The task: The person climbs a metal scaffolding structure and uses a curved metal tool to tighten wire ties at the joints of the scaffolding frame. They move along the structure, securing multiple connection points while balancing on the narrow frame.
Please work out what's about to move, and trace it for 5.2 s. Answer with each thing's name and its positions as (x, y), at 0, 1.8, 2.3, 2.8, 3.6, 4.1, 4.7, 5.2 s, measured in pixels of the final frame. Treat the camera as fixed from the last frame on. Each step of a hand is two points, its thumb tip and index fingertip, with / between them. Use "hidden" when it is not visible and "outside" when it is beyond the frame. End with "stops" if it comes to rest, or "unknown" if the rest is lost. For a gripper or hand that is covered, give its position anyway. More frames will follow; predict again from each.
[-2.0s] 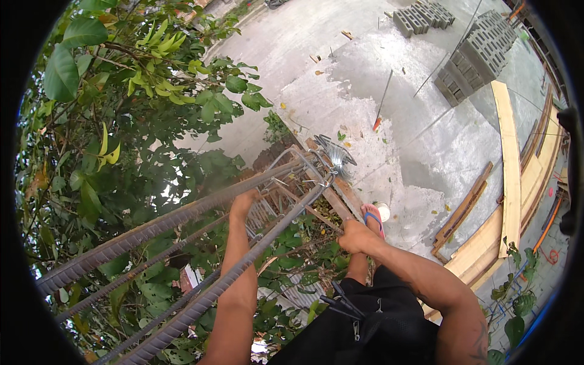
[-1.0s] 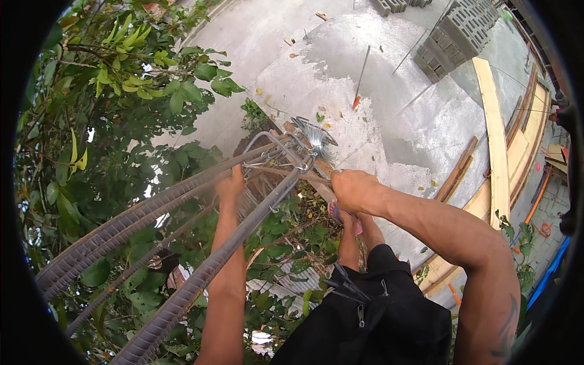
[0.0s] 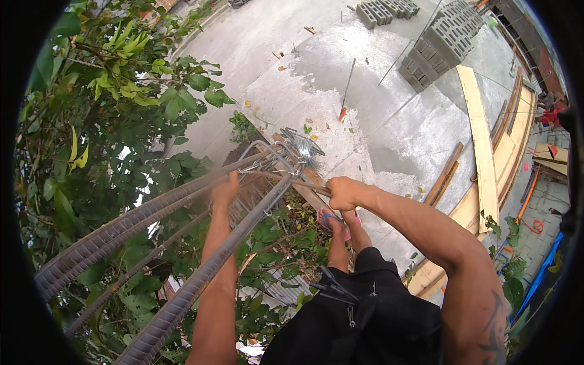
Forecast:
hooked rebar tying tool with loop handle: (299, 183) (283, 202) (290, 194) (298, 203) (294, 195) (291, 197) stops
left hand: (231, 170)/(229, 168) (230, 173)/(227, 175) (233, 169)/(228, 169) (231, 170)/(228, 170) (232, 169)/(231, 170) (233, 171)/(231, 171) (233, 191)/(223, 187) (256, 185)/(234, 170)
right hand: (337, 202)/(339, 198) (302, 220)/(309, 225) (332, 203)/(332, 194) (328, 211)/(311, 212) (328, 205)/(322, 209) (321, 216)/(321, 214) (316, 221)/(315, 215) (317, 221)/(317, 217)

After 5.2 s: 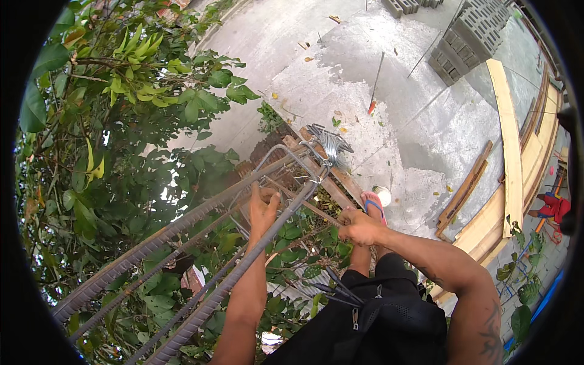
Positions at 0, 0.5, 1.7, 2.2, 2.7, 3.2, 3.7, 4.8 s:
hooked rebar tying tool with loop handle: (311, 207) (316, 202) (302, 237) (298, 238) (297, 230) (305, 222) (305, 221) (311, 187)
left hand: (277, 194)/(254, 177) (275, 197)/(268, 177) (250, 196)/(264, 192) (250, 186)/(262, 185) (262, 187)/(269, 196) (271, 195)/(279, 200) (256, 187)/(235, 184) (251, 177)/(252, 172)
right hand: (338, 233)/(340, 227) (343, 231)/(346, 217) (337, 258)/(326, 264) (322, 253)/(308, 261) (323, 250)/(313, 257) (331, 247)/(331, 238) (333, 248)/(337, 247) (355, 208)/(359, 201)

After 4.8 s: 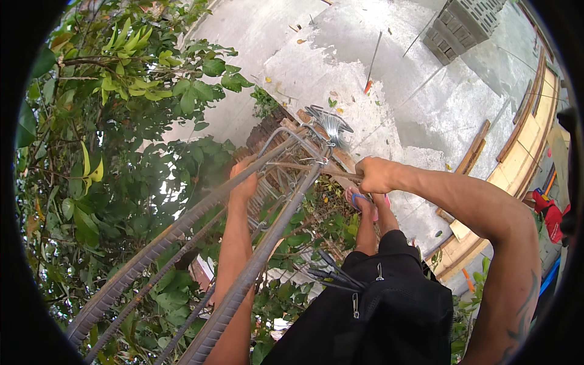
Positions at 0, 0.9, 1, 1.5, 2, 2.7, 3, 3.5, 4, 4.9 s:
hooked rebar tying tool with loop handle: (318, 170) (321, 182) (323, 181) (316, 179) (312, 185) (315, 188) (316, 188) (321, 192) (371, 206) (341, 128)
left hand: (254, 164)/(254, 158) (253, 165)/(255, 158) (252, 164)/(255, 158) (253, 163)/(253, 158) (271, 169)/(260, 155) (280, 164)/(261, 160) (279, 163)/(260, 157) (277, 170)/(259, 158) (281, 163)/(258, 162) (269, 156)/(250, 163)
right hand: (364, 190)/(366, 182) (346, 216)/(344, 219) (344, 218)/(344, 216) (358, 206)/(358, 192) (344, 222)/(344, 219) (354, 205)/(355, 193) (356, 204)/(359, 192) (369, 193)/(369, 183) (415, 216)/(420, 205) (347, 158)/(351, 155)

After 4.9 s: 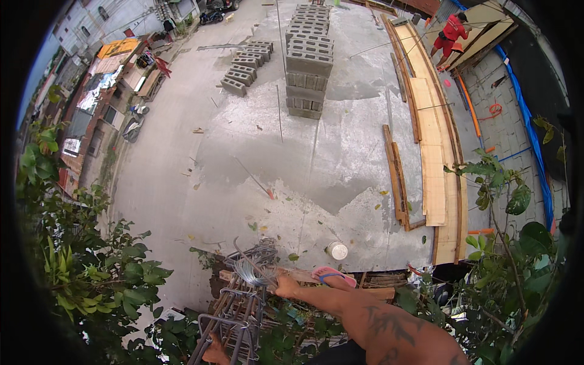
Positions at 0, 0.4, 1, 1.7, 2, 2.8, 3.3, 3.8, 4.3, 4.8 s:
hooked rebar tying tool with loop handle: (254, 272) (234, 262) (238, 266) (236, 268) (238, 274) (237, 271) (240, 276) (247, 275) (253, 281) (263, 286)
right hand: (275, 292)/(279, 286) (257, 286)/(257, 279) (264, 286)/(264, 278) (321, 278)/(319, 272) (320, 277)/(320, 270) (318, 276)/(315, 271) (298, 283)/(296, 278) (268, 295)/(269, 289) (273, 294)/(273, 288) (291, 299)/(287, 290)

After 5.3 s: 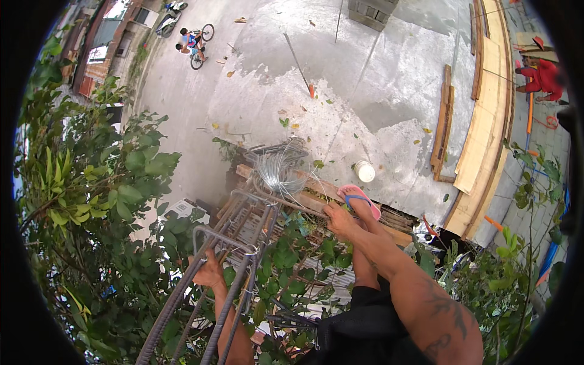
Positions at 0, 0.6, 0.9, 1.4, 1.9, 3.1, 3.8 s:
hooked rebar tying tool with loop handle: (294, 206) (339, 171) (339, 165) (322, 292) (301, 313) hidden outside
left hand: (206, 245)/(199, 259) (213, 255)/(196, 257) (220, 298)/(214, 291) (332, 354)/(296, 344) (327, 347)/(310, 340) outside outside
right hand: (329, 220)/(324, 211) (360, 211)/(361, 206) (369, 212)/(373, 209) (338, 313)/(341, 317) (343, 340)/(348, 340) outside outside

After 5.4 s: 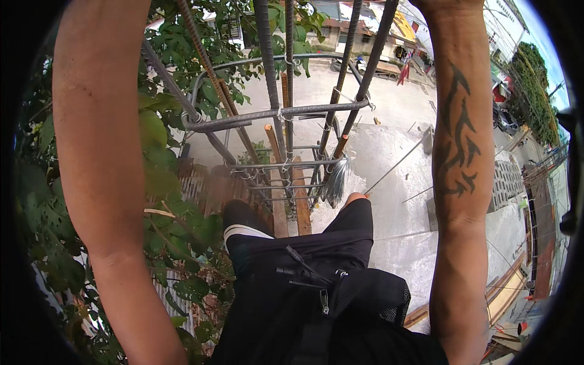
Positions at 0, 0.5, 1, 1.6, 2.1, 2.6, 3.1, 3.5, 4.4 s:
hooked rebar tying tool with loop handle: hidden hidden hidden (436, 119) (443, 89) (420, 83) (403, 86) (405, 119) (408, 126)
short looped piece of tie wire: hidden (160, 74) (196, 74) (177, 60) (205, 36) (202, 28) (206, 31) (210, 34) (209, 35)

